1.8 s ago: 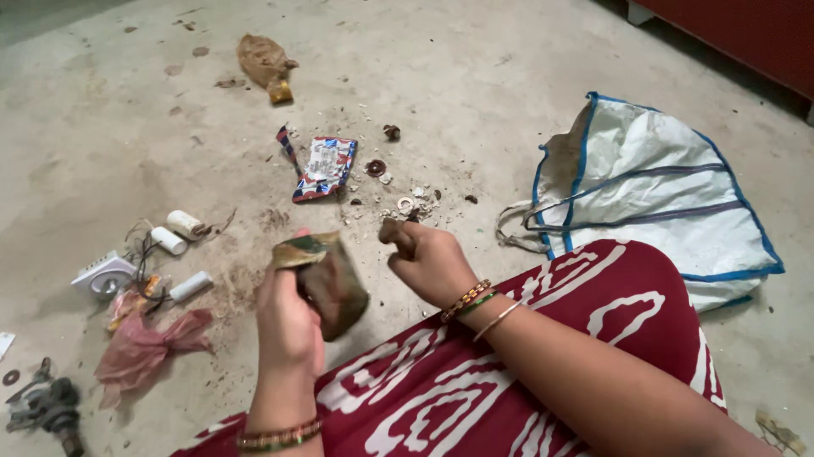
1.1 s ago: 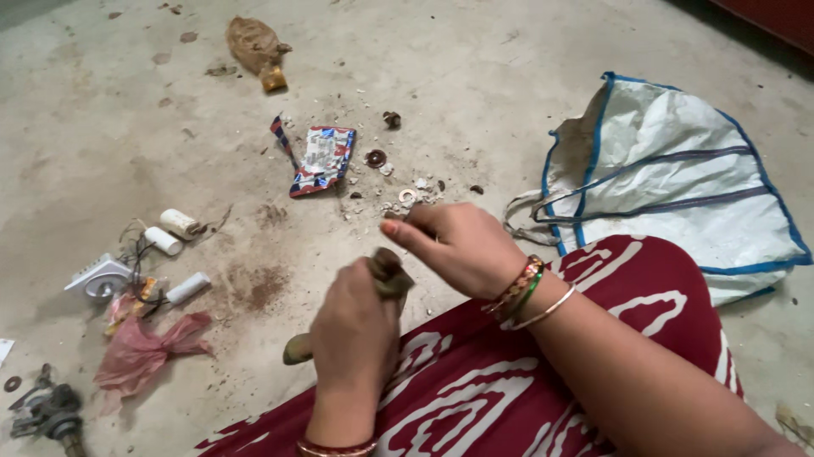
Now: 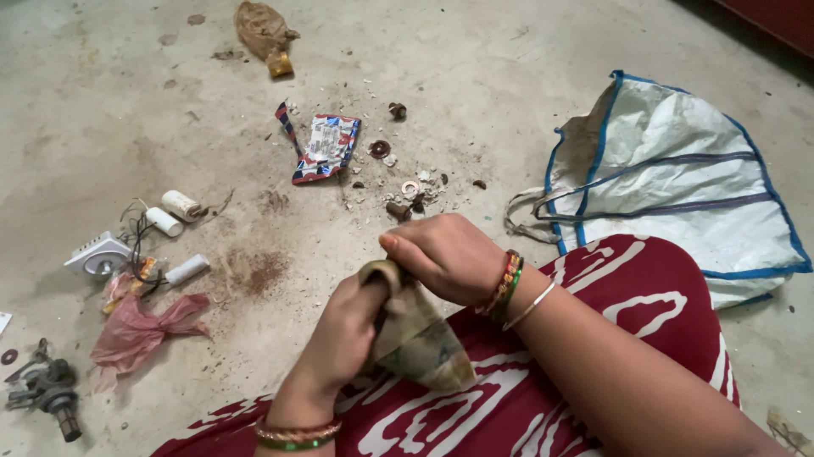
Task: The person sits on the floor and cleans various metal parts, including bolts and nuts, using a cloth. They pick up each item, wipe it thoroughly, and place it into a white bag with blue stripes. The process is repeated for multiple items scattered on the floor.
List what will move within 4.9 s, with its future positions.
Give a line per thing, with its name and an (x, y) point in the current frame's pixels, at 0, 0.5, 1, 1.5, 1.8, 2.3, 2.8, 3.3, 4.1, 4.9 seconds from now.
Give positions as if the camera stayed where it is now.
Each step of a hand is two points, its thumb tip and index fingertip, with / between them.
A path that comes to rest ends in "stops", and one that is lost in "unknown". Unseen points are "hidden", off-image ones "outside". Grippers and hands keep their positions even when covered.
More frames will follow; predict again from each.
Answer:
dirty green patterned cloth: (417, 333) (422, 325) (417, 358) (431, 347) (413, 347) (429, 321) (428, 353) (415, 347) (455, 308) (644, 241)
long rusty bolt: hidden hidden (375, 302) (400, 274) (416, 259) (421, 251) (431, 250) (415, 248) (509, 218) (758, 182)
white bag with blue stripes: (678, 188) (678, 188) (678, 188) (678, 188) (678, 188) (678, 188) (678, 188) (678, 188) (761, 172) (765, 138)
left hand: (387, 275)/(403, 292) (404, 290)/(403, 296) (392, 304)/(411, 285) (390, 274)/(413, 264) (383, 275)/(407, 281) (408, 288)/(396, 277) (396, 301)/(416, 278) (391, 269)/(409, 271) (453, 246)/(464, 260) (701, 200)/(685, 201)
right hand: (386, 242)/(408, 260) (382, 252)/(414, 273) (404, 259)/(427, 269) (415, 224)/(420, 241) (407, 212)/(418, 230) (401, 214)/(427, 247) (420, 191)/(410, 222) (557, 172)/(571, 169) (649, 85)/(684, 77) outside

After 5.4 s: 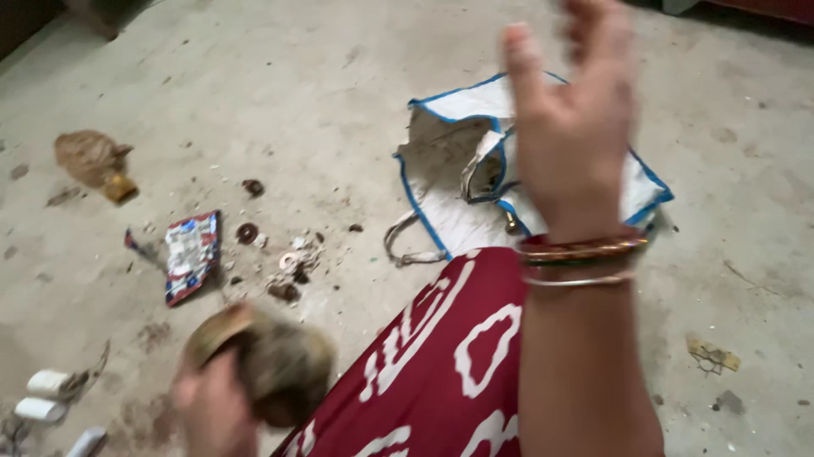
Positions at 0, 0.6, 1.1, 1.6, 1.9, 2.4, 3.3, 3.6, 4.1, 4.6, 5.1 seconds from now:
dirty green patterned cloth: (270, 362) (190, 422) (190, 435) (258, 445) (258, 439) (223, 437) (224, 436) (229, 435) (226, 435) (128, 454) (206, 413)
short rusty bolt: (284, 292) (286, 297) (285, 307) (243, 405) (224, 404) hidden hidden hidden (213, 391) (224, 358) hidden
white bag with blue stripes: (496, 171) (510, 202) stops
left hand: (233, 333)/(233, 306) (137, 414)/(146, 388) (122, 423)/(140, 395) (204, 410)/(252, 396) (202, 409)/(246, 422) (219, 422)/(218, 425) (194, 429)/(201, 403) (181, 422)/(228, 399) (173, 419)/(214, 397) outside/(83, 447) (160, 421)/(222, 398)
right hand: (515, 37)/outside (307, 321)/(284, 309) (284, 318)/(277, 315) (239, 444)/(211, 412) (218, 443)/(225, 405) (217, 388)/(260, 402) (215, 401)/(238, 405) (204, 424)/(226, 400) (207, 417)/(199, 382) (216, 395)/(198, 344) (227, 431)/(213, 414)

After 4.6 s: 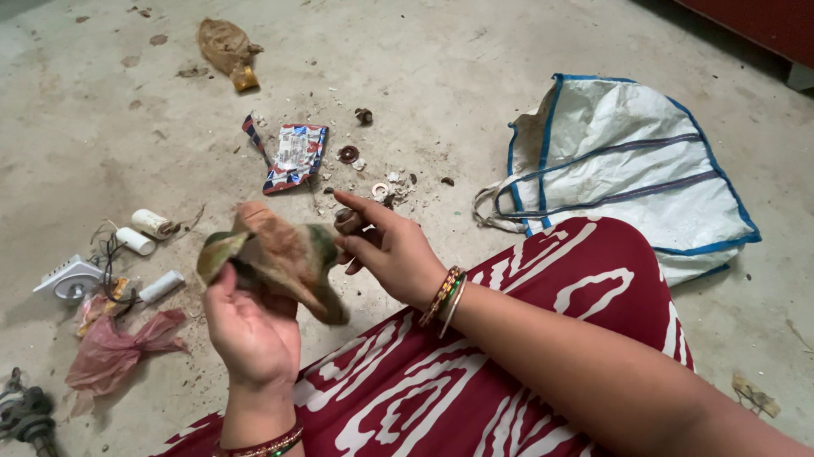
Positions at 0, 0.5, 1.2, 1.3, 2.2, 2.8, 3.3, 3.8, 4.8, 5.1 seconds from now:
dirty green patterned cloth: (277, 258) (325, 259) (330, 265) (331, 262) (364, 241) (336, 317) (347, 320) (323, 306) (337, 328) (333, 301)
short rusty bolt: (347, 222) hidden hidden hidden hidden hidden (317, 261) (327, 244) (327, 248) (343, 240)
left hand: (219, 271)/(248, 237) (299, 246)/(333, 256) (299, 255)/(326, 291) (307, 260)/(326, 291) (345, 247)/(342, 263) (303, 256)/(332, 262) (296, 249)/(332, 243) (263, 245)/(301, 258) (338, 286)/(338, 294) (332, 253)/(309, 267)
right hand: (344, 243)/(338, 199) (347, 275)/(343, 255) (345, 256)/(353, 288) (354, 254)/(365, 286) (364, 253)/(368, 290) (326, 290)/(333, 266) (336, 276)/(342, 245) (336, 256)/(343, 239) (344, 259)/(339, 238) (350, 250)/(344, 233)

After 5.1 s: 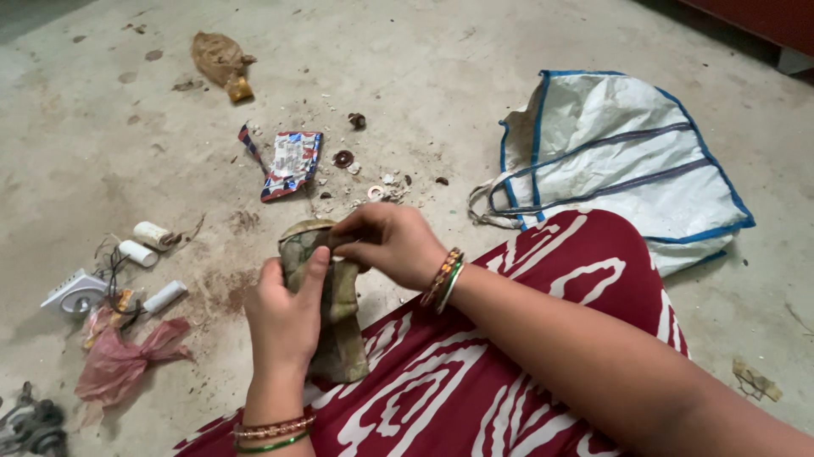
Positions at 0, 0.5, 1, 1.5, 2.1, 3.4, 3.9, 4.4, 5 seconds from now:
dirty green patterned cloth: (328, 302) (355, 320) (366, 304) (376, 291) (561, 206) (332, 198) (338, 186) (343, 175) (373, 120)
short rusty bolt: (336, 241) (352, 261) (360, 270) (373, 255) hidden hidden hidden hidden hidden
white bag with blue stripes: (619, 163) (619, 163) (619, 163) (630, 168) (653, 145) (609, 172) stops
left hand: (325, 254)/(304, 270) (341, 258)/(335, 259) (354, 264)/(347, 265) (364, 248)/(358, 249) (604, 174)/(579, 189) (348, 145)/(328, 131) (355, 124)/(347, 122) (346, 138)/(336, 129) (387, 135)/(375, 125)
right hand: (342, 251)/(336, 235) (439, 158)/(437, 130) (467, 182)/(477, 159) (580, 71)/(593, 73) outside/(757, 0) (395, 121)/(417, 105) (392, 145)/(398, 145) (428, 96)/(420, 92) (427, 99)/(422, 98)

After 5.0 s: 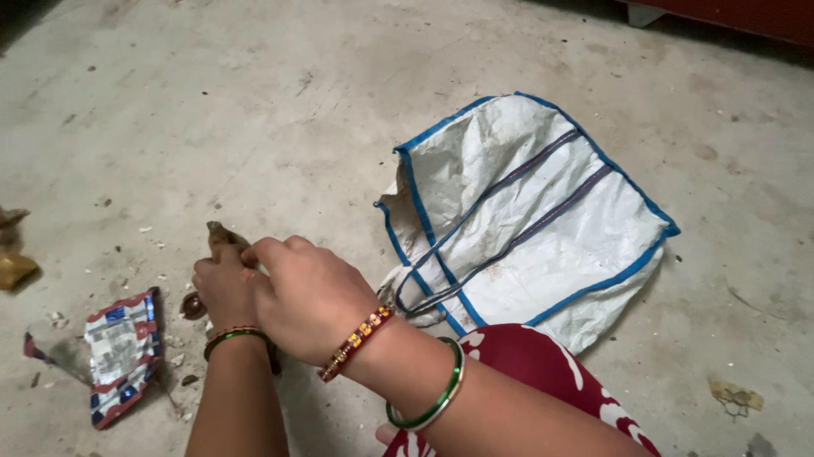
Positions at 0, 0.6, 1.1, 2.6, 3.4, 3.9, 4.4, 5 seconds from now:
dirty green patterned cloth: (229, 244) outside outside outside outside outside outside outside
rusty bolt with nut: hidden hidden (220, 420) hidden hidden outside outside outside
left hand: (255, 256)/(236, 247) outside outside outside outside outside outside outside
right hand: (252, 275)/(253, 258) outside/(149, 434) outside outside outside outside outside outside

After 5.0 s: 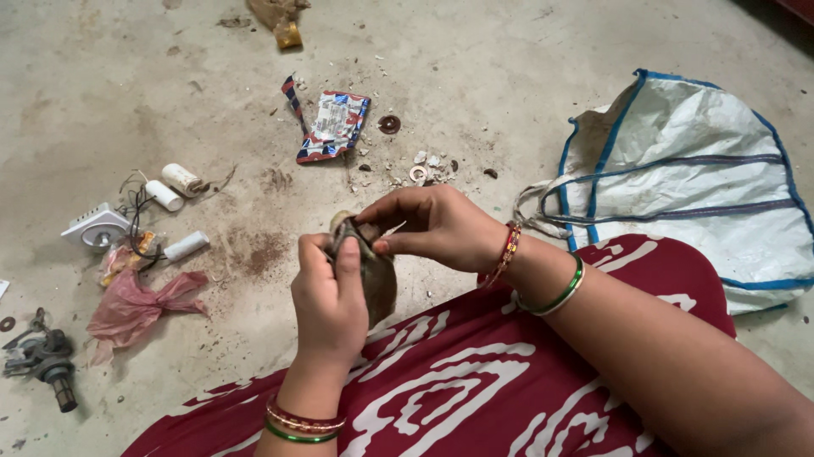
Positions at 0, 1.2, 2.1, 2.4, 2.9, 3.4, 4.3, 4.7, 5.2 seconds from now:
dirty green patterned cloth: (371, 273) (328, 260) (379, 241) (383, 267) (396, 291) (396, 296) (494, 237) (682, 208) (301, 266)
rusty bolt with nut: (369, 234) (380, 207) (393, 226) (378, 228) (389, 240) (383, 244) (516, 189) (703, 162) hidden
white bag with blue stripes: (689, 185) (689, 185) (689, 185) (689, 185) (689, 185) (689, 185) (721, 179) (708, 155) (756, 196)
left hand: (350, 246)/(346, 255) (285, 232)/(308, 232) (391, 256)/(376, 239) (386, 238)/(352, 221) (385, 244)/(371, 242) (381, 252)/(365, 248) (512, 195)/(496, 191) (706, 159)/(679, 153) (272, 216)/(283, 222)
right hand: (381, 247)/(361, 222) (398, 210)/(376, 185) (385, 194)/(377, 215) (379, 206)/(364, 217) (492, 176)/(517, 166) (493, 208)/(510, 193) outside outside (652, 65)/(690, 41)

